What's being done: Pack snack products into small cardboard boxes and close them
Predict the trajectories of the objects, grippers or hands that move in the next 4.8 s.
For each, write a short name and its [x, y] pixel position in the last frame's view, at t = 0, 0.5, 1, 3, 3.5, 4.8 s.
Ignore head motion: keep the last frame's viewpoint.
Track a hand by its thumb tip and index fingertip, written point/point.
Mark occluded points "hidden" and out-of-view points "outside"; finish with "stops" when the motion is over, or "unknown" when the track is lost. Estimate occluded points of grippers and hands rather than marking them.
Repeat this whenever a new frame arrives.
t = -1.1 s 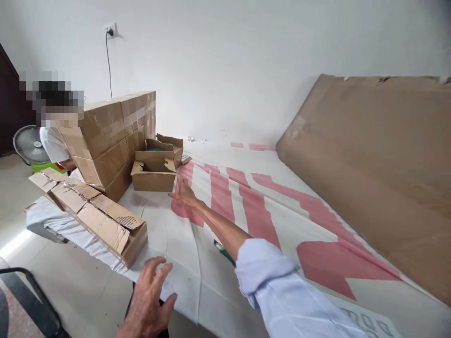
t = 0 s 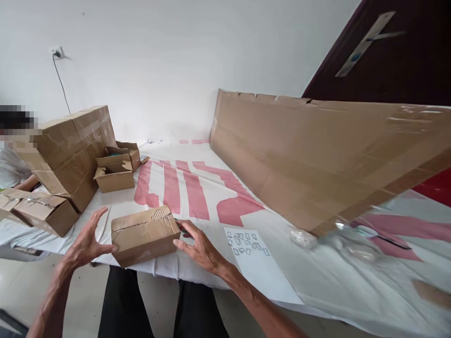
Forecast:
small cardboard box: [145, 237] [155, 235] [144, 241] hidden hidden [159, 239]
left hand: [116, 243]/[109, 208] [131, 265]/[119, 224] [149, 269]/[131, 225] unknown
right hand: [174, 239]/[170, 223] [177, 231]/[174, 225] [146, 235]/[139, 234] [261, 245]/[256, 251] [265, 251]/[256, 251] [180, 229]/[179, 225]

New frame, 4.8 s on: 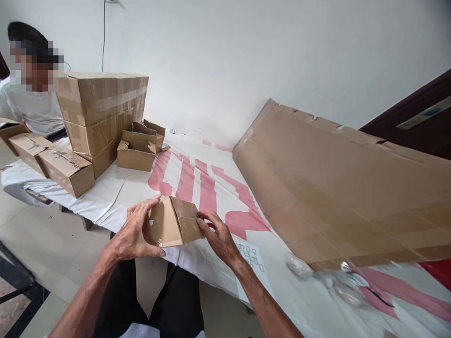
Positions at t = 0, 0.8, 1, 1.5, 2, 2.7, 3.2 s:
small cardboard box: [173, 222] [151, 229] [157, 228] [164, 231] [168, 239] [168, 236] [174, 243]
yellow snack box: hidden hidden hidden hidden [170, 237] [168, 241] [172, 247]
left hand: [160, 253]/[160, 200] [113, 236]/[112, 203] [113, 230]/[113, 202] [141, 245]/[142, 205] [139, 249]/[142, 204] [141, 256]/[144, 208] [137, 258]/[147, 212]
right hand: [198, 218]/[195, 215] [195, 239]/[193, 229] [207, 243]/[207, 232] [218, 238]/[209, 232] [199, 262]/[202, 278] [177, 234]/[171, 225] [151, 199]/[153, 203]

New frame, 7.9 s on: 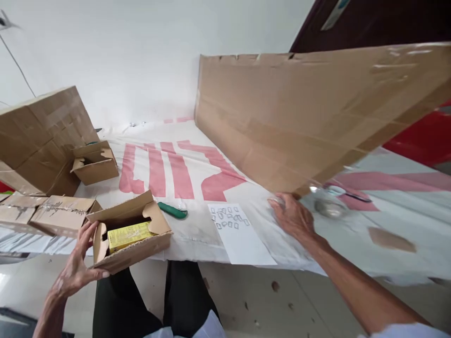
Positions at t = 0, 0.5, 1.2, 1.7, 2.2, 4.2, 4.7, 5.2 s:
small cardboard box: [130, 236] [127, 238] [129, 240] [120, 249] [120, 249] [135, 229] [115, 169] [94, 181]
yellow snack box: [130, 236] [139, 235] [137, 217] [135, 187] [117, 157] hidden hidden [123, 177]
left hand: [109, 266]/[99, 220] [113, 265]/[102, 220] [119, 255]/[102, 215] [89, 218]/[83, 186] [91, 174]/[96, 170] [115, 246]/[123, 243] [82, 185]/[94, 180] [69, 189]/[76, 189]
right hand: [271, 197]/[267, 199] [180, 201]/[176, 201] [133, 230]/[123, 216] [116, 186]/[111, 171] [125, 157]/[121, 153] unknown

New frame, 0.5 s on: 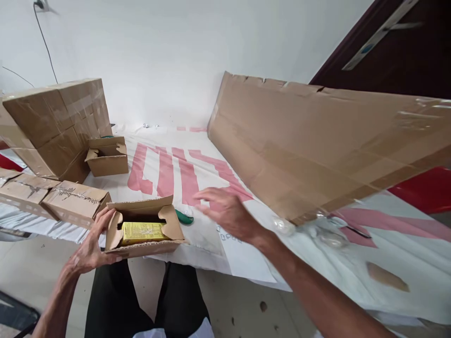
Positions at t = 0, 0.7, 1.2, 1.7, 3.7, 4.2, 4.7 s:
small cardboard box: [143, 230] [143, 233] [141, 239] [141, 239] [149, 224] [139, 162] [107, 171]
yellow snack box: [142, 232] [143, 214] [146, 184] [132, 152] hidden hidden [131, 173]
left hand: [121, 255]/[115, 210] [127, 247]/[115, 205] [111, 205]/[106, 173] [119, 162]/[118, 160] [125, 237]/[132, 235] [103, 172]/[116, 169] [82, 174]/[88, 176]
right hand: [198, 204]/[192, 203] [149, 224]/[139, 209] [151, 177]/[140, 163] [154, 152]/[146, 148] unknown

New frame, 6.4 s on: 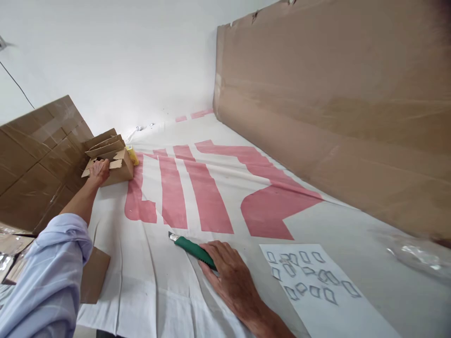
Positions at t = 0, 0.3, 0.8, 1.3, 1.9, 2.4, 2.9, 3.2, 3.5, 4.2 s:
small cardboard box with torn top: [93, 272] [93, 272] [59, 281] [93, 300] [93, 293] [110, 300] [115, 305] [118, 306] [129, 299] [125, 301]
left hand: [110, 173]/[110, 166] [89, 201]/[93, 174] [47, 302]/[76, 244] outside/[89, 266] [62, 325]/[55, 265] outside/[63, 296] outside/[73, 304] outside/[79, 306] outside/[81, 306] outside/[94, 296]
right hand: [206, 256]/[199, 249] [206, 256]/[201, 249] [204, 252]/[202, 245] [140, 225]/[139, 230] [136, 223]/[139, 230] outside outside [125, 334]/[114, 318] [146, 319]/[136, 303] outside

